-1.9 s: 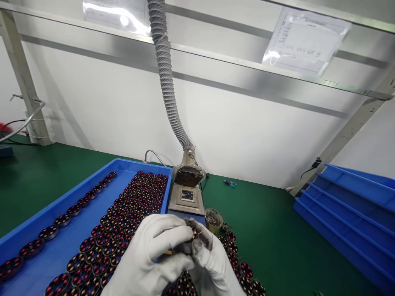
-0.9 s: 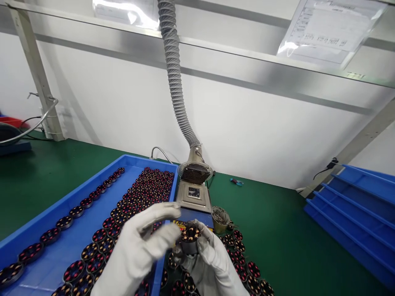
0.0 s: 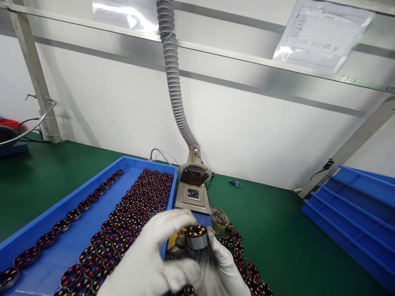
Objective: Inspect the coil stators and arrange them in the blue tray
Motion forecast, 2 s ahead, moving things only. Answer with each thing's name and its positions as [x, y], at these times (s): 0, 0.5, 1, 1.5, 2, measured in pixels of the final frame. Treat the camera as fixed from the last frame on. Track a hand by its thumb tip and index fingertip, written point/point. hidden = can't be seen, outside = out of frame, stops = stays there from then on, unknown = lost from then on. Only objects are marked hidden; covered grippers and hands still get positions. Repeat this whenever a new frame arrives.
gold-wound coil stator: [197, 237] [194, 242] [194, 242] [190, 243] [196, 244]
left hand: [184, 253]/[191, 216] [173, 223]/[177, 222] [173, 234]/[175, 226] [188, 233]/[189, 211] [189, 230]/[187, 214]
right hand: [211, 234]/[195, 225] [205, 238]/[190, 229] [204, 240]/[186, 226] [180, 249]/[200, 243] [194, 246]/[205, 248]

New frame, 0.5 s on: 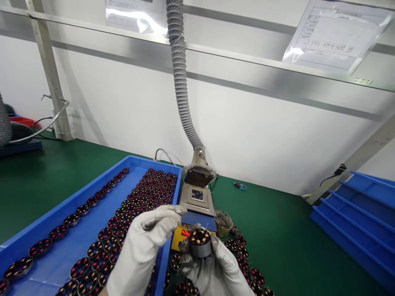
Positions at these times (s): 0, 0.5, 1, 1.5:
left hand: [180, 222]/[184, 222] [179, 233]/[182, 226] [195, 233]/[195, 211] [195, 230]/[194, 215]
right hand: [212, 240]/[196, 229] [210, 241]/[192, 227] [186, 248]/[206, 244] [200, 247]/[211, 249]

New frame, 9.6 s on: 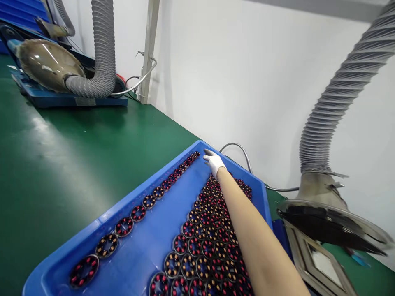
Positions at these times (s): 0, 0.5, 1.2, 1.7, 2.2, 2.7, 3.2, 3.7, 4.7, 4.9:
right hand: [200, 150]/[200, 149] outside unknown

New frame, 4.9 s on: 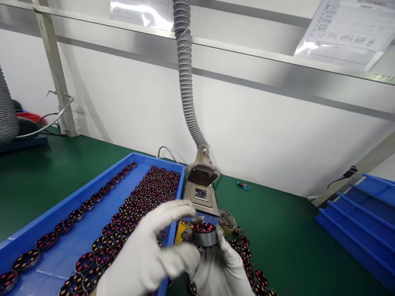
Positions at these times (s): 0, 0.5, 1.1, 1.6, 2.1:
red-wound coil stator: [204, 234] [198, 242] [199, 240] [201, 235] [206, 240]
left hand: [186, 240]/[196, 213] [180, 221]/[184, 223] [180, 233]/[184, 221] [182, 223]/[184, 211] [191, 218]/[191, 205]
right hand: [219, 232]/[200, 224] [207, 232]/[190, 226] [212, 239]/[197, 221] [192, 243]/[211, 233] [194, 242]/[215, 245]

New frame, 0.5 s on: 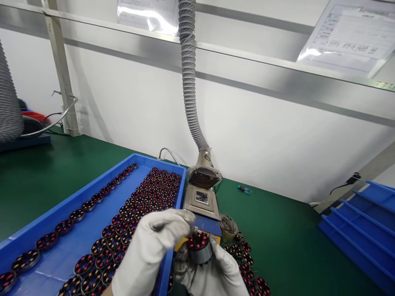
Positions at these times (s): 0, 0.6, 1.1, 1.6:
red-wound coil stator: [200, 247] [201, 246] [203, 241] [209, 246]
left hand: [182, 225]/[186, 228] [182, 238]/[186, 226] [185, 228]/[186, 216] [194, 223]/[194, 209]
right hand: [210, 237]/[192, 230] [214, 245]/[199, 226] [194, 248]/[214, 238] [196, 248]/[218, 252]

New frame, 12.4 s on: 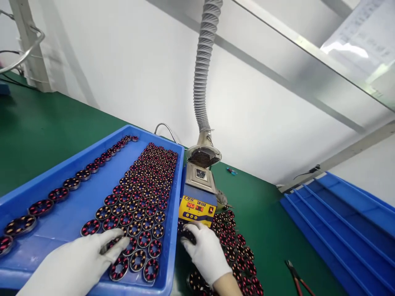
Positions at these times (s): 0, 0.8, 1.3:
dark coil stator: [188, 236] [186, 233] [189, 248]
left hand: [90, 251]/[124, 238] [121, 240]/[130, 233] [165, 267]/[163, 243]
right hand: [185, 234]/[182, 225] [184, 232]/[183, 230] [197, 243]/[192, 243]

